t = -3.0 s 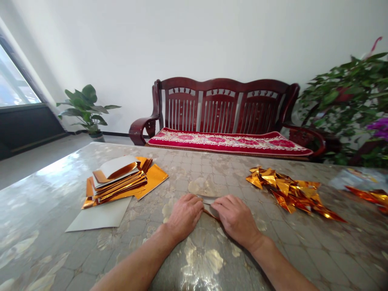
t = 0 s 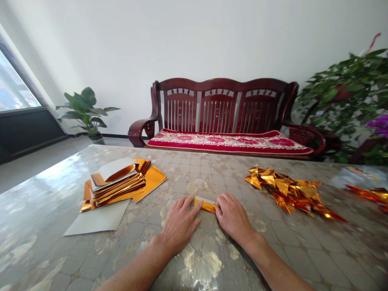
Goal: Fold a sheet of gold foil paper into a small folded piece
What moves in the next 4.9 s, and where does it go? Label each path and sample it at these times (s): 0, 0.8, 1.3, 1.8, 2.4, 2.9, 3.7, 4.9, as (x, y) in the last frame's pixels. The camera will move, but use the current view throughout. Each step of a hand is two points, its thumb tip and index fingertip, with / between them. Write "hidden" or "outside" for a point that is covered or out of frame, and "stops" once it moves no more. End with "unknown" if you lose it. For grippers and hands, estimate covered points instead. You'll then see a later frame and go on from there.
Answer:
left hand: (199, 217)/(203, 202) (209, 227)/(212, 210) (207, 228)/(210, 211) (214, 232)/(214, 215) (201, 218)/(205, 219) (203, 212)/(203, 218) (197, 208)/(207, 200) (202, 205)/(200, 208)
right hand: (220, 204)/(218, 209) (220, 204)/(219, 209) (223, 206)/(225, 210) (220, 208)/(219, 212) (214, 213)/(214, 218) (210, 212)/(210, 215) (213, 206)/(212, 210) (216, 203)/(211, 204)

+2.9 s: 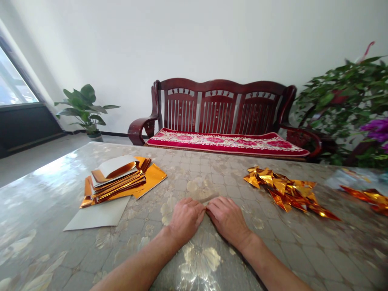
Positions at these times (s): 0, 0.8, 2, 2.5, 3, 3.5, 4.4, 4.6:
left hand: (203, 209)/(203, 215) (197, 205)/(207, 197) (202, 202)/(200, 205) (203, 205)/(201, 205) (202, 204)/(202, 205) (201, 203)/(203, 194) (202, 215)/(201, 217) (203, 214)/(201, 216)
right hand: (209, 209)/(210, 212) (213, 204)/(212, 207) (216, 200)/(211, 202) (216, 202)/(212, 203) (215, 205)/(211, 206) (213, 206)/(209, 208) (211, 210)/(208, 212) (209, 212)/(207, 212)

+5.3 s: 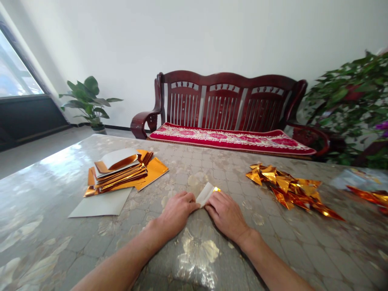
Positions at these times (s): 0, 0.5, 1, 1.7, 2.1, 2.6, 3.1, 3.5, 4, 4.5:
left hand: (194, 208)/(200, 212) (191, 207)/(198, 211) (192, 210)/(196, 212) (196, 213)/(196, 213) (201, 215)/(204, 215) (201, 214)/(206, 209) (202, 218)/(206, 218) (208, 206)/(206, 209) (208, 208)/(209, 206) (207, 211)/(209, 208)
right hand: (207, 205)/(208, 208) (208, 202)/(208, 206) (207, 202)/(208, 204) (207, 201)/(208, 203) (207, 201)/(209, 204) (210, 199)/(212, 202) (214, 199)/(211, 201) (215, 198)/(212, 200) (214, 192)/(213, 193) (213, 192)/(211, 191)

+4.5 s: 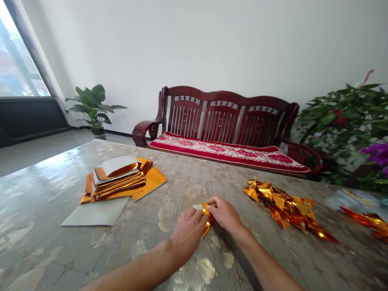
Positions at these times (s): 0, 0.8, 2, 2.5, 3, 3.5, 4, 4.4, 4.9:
gold foil paper sheet: (206, 217) (206, 219) (205, 226) (205, 226) (206, 225) (206, 226) (206, 226) (206, 222) (206, 222)
left hand: (204, 226)/(206, 223) (202, 226)/(206, 219) (202, 226)/(204, 219) (202, 227)/(204, 218) (202, 227)/(200, 216) (201, 227)/(201, 215) (203, 227)/(204, 215) stops
right hand: (210, 206)/(209, 205) (208, 210)/(205, 208) (205, 211)/(201, 211) (205, 213)/(203, 214) (208, 213)/(205, 214) (207, 213)/(204, 215) (210, 214)/(206, 217) (215, 216)/(212, 216) (214, 217)/(207, 220)

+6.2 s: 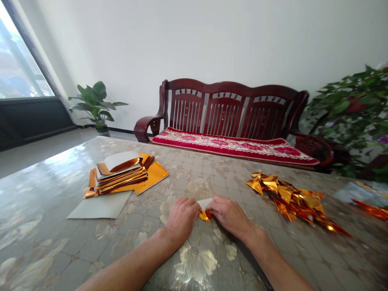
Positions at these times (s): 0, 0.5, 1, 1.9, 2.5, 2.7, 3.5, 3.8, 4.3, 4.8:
gold foil paper sheet: (205, 209) (204, 211) (206, 214) (206, 215) (207, 218) (207, 220) (204, 195) (211, 203) (208, 223) (208, 224)
left hand: (200, 210)/(198, 215) (198, 209)/(195, 202) (198, 208)/(198, 208) (202, 215)/(196, 219) (200, 215)/(196, 212) (198, 217)/(198, 216) (196, 199)/(199, 204) (210, 214)/(209, 217) (207, 200)/(204, 206) (205, 208)/(203, 212)
right hand: (212, 208)/(207, 213) (213, 208)/(206, 201) (215, 208)/(211, 209) (216, 211)/(213, 217) (214, 211)/(214, 212) (215, 214)/(212, 214) (215, 199)/(213, 202) (213, 199)/(213, 209) (205, 210)/(207, 221) (204, 211)/(210, 222)

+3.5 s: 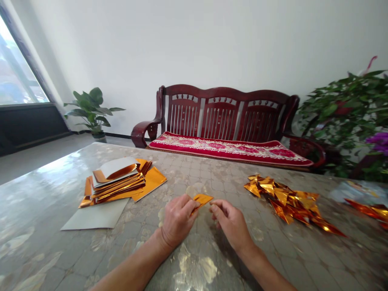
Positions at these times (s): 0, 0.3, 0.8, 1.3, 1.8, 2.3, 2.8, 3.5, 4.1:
gold foil paper sheet: (202, 200) (209, 208) (206, 228) (207, 230) (206, 219) (203, 207) (203, 205) (204, 206) (205, 209)
left hand: (195, 205)/(197, 209) (208, 220)/(208, 223) (205, 205)/(202, 212) (204, 213)/(201, 217) (204, 210)/(199, 213) (198, 202)/(194, 207) (196, 202)/(191, 208) (198, 201)/(191, 206) (200, 206)/(192, 208)
right hand: (213, 204)/(211, 207) (211, 204)/(211, 214) (203, 215)/(206, 226) (202, 217)/(209, 227) (207, 213)/(208, 219) (213, 202)/(214, 206) (220, 196)/(215, 197) (219, 200)/(214, 194) (217, 206)/(218, 206)

